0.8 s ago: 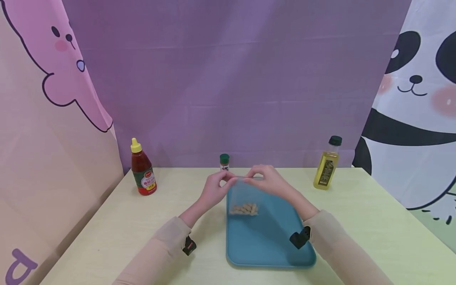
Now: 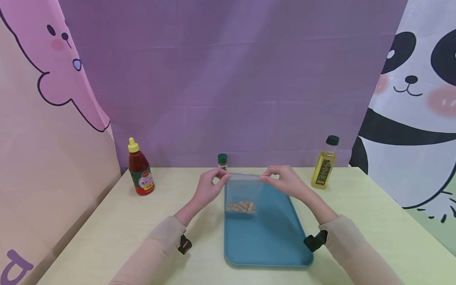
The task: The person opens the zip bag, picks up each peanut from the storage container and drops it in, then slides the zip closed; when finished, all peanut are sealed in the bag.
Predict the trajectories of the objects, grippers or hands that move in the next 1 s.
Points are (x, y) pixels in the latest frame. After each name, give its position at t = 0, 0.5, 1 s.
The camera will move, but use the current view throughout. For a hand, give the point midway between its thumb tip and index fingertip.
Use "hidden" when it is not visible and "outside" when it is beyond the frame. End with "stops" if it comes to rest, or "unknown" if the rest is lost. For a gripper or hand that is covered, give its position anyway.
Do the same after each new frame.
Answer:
clear zip bag with peanuts: (242, 195) (222, 188) (202, 212)
left hand: (239, 175) (217, 173) (199, 188)
right hand: (267, 179) (245, 174) (225, 189)

